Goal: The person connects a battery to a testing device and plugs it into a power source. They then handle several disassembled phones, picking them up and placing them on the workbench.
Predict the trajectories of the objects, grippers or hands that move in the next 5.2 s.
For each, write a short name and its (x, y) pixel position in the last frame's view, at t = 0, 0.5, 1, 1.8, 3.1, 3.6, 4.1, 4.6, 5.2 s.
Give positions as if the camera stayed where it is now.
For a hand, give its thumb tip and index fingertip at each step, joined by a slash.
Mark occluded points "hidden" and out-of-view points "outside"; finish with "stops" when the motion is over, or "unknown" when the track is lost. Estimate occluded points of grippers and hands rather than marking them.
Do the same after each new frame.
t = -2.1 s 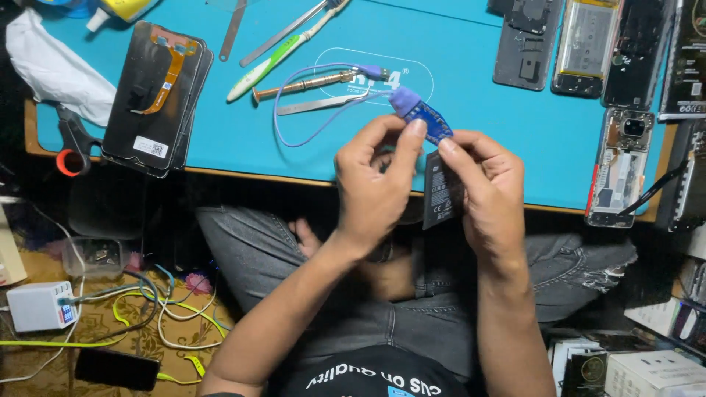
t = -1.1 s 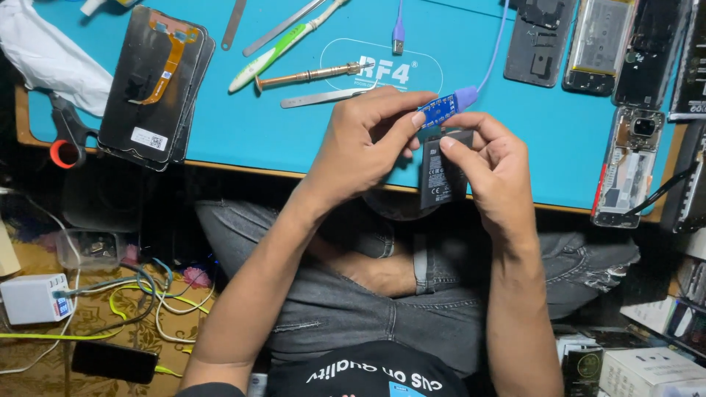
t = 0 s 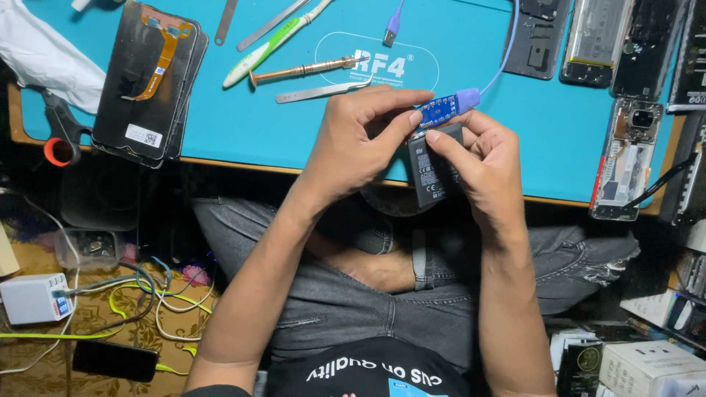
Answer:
black phone battery: (435, 168) (432, 169) (435, 166) (435, 166) (436, 166) (369, 300) hidden hidden hidden
blue battery tester board with purple USB cable: (442, 109) (447, 106) (454, 103) (453, 105) (449, 106) (316, 281) (70, 310) (134, 251) (147, 249)
left hand: (413, 113)/(432, 90) (418, 114)/(436, 89) (422, 112)/(439, 88) (420, 115)/(435, 93) (429, 125)/(433, 98) (243, 212)/(307, 123) outside (19, 358)/(36, 331) (121, 284)/(121, 268)
right hand: (432, 136)/(433, 129) (436, 131)/(437, 124) (437, 129)/(440, 118) (433, 128)/(440, 120) (451, 118)/(445, 114) (359, 280)/(350, 270) (118, 293)/(112, 290) (167, 241)/(168, 235) (121, 244)/(110, 225)

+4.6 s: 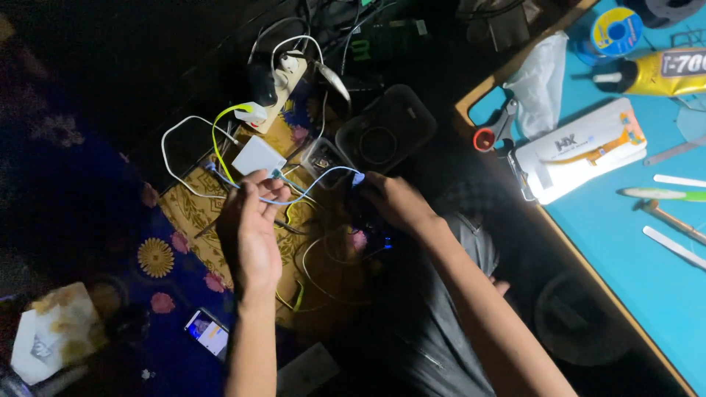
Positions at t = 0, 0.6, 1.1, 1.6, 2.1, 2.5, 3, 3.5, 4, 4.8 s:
blue battery tester board with purple USB cable: (357, 182) (370, 191) (381, 163) (382, 162) (378, 161) (374, 157) (372, 153) (379, 168) (379, 175) (384, 167)
white multi-port USB charger: (258, 159) (258, 159) (266, 140) (272, 141) (273, 149) (271, 150) (274, 150) (265, 132) (275, 139) (275, 139)
left hand: (245, 181)/(261, 170) (335, 197)/(344, 186) (287, 168)/(267, 136) (286, 166)/(258, 134) (292, 176)/(256, 136) (289, 177)/(254, 137) (294, 179)/(258, 136) (278, 154)/(250, 125) (375, 186)/(367, 175) (371, 177)/(374, 170)
right hand: (366, 193)/(364, 188) (364, 171)/(369, 153) (337, 172)/(339, 166) (328, 179)/(329, 174) (319, 174)/(317, 168) (316, 171)/(315, 165) (317, 165)/(313, 162) (399, 173)/(407, 145) (396, 185)/(406, 157) (387, 176)/(387, 179)

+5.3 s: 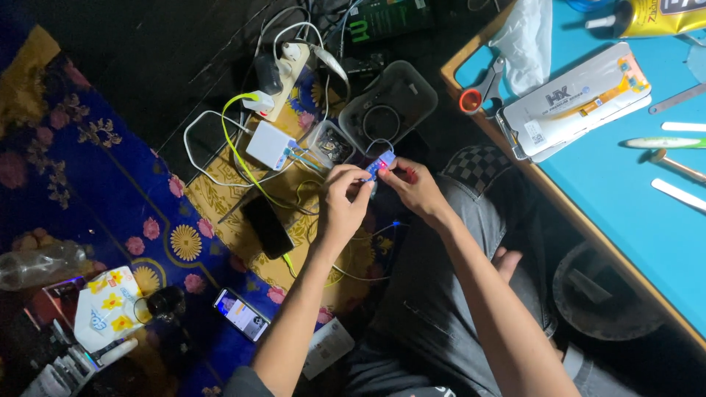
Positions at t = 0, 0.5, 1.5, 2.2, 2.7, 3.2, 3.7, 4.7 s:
left hand: (372, 185)/(372, 178) (373, 182)/(370, 180) (372, 200)/(367, 179) (379, 193)/(379, 172) stops
right hand: (379, 170)/(385, 175) (381, 171)/(387, 176) (395, 179)/(396, 159) (398, 180)/(394, 159) (398, 180)/(392, 160) stops

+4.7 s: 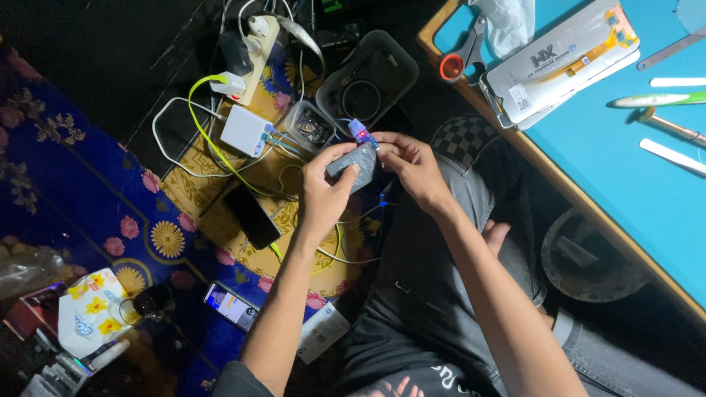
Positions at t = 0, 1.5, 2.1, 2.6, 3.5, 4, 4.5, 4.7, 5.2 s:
left hand: (360, 170)/(360, 147) (356, 170)/(357, 148) (356, 167)/(356, 145) (355, 168)/(355, 144) (358, 170)/(358, 147) (357, 170)/(358, 148) (359, 170)/(358, 149) (358, 169)/(356, 149) (341, 155)/(334, 142)

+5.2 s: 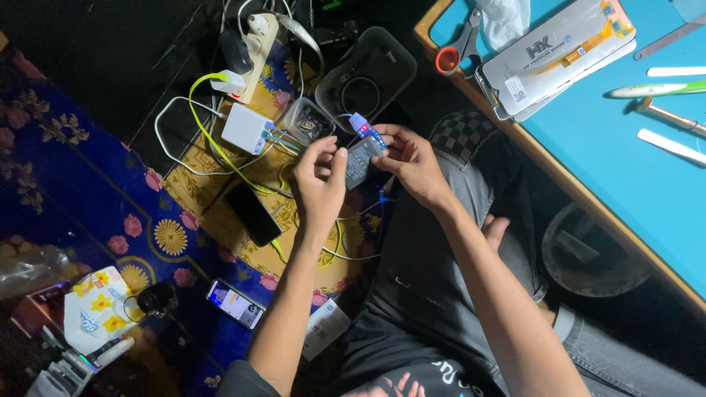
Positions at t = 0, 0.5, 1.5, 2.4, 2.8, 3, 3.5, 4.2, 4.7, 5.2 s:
black phone battery: (359, 162) (362, 162) (358, 152) (343, 153) (347, 149) stops
blue battery tester board with purple USB cable: (367, 132) (368, 132) (367, 134) (385, 138) stops
left hand: (343, 153)/(336, 140) (383, 151)/(382, 144) (376, 149)/(362, 128) (348, 154)/(335, 135) (350, 150)/(341, 131) stops
right hand: (371, 159)/(372, 129) (370, 158)/(372, 128) (368, 159)/(371, 131) (378, 141)/(378, 131) (383, 142)/(379, 123) (381, 144)/(375, 125) (383, 143)/(375, 125) (380, 141)/(374, 136) (379, 136)/(375, 141) (378, 135)/(375, 141)

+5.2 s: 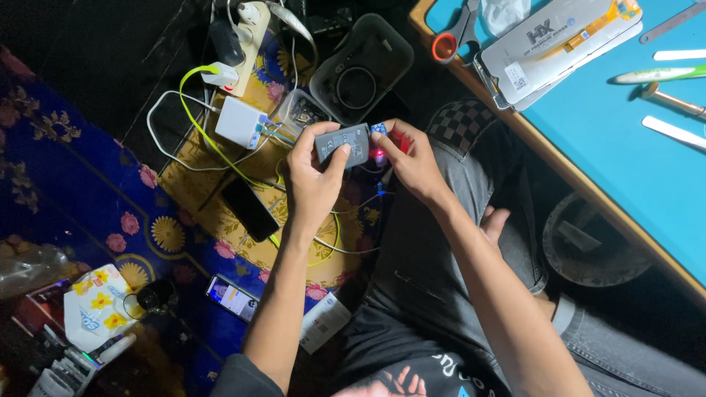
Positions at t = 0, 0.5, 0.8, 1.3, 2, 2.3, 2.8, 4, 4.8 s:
black phone battery: (342, 147) (341, 146) (346, 146) (350, 143) (346, 153) (336, 159) (363, 141) (368, 134) (367, 133)
blue battery tester board with purple USB cable: (378, 139) (377, 135) (379, 135) (374, 137) (377, 136) (388, 121) hidden (377, 165) (357, 158)
left hand: (349, 151)/(341, 128) (343, 149)/(337, 129) (352, 139)/(348, 128) (370, 135)/(366, 136) (357, 143)/(346, 123) (330, 148)/(325, 140) (320, 141)/(317, 139) (266, 119)/(263, 114) (267, 117)/(262, 111)
right hand: (375, 132)/(372, 139) (371, 140)/(373, 131) (369, 142)/(375, 124) (368, 146)/(370, 130) (367, 145)/(373, 128) (380, 129)/(390, 106) (360, 150)/(362, 131) (365, 135)/(372, 116) (368, 133)/(373, 116)

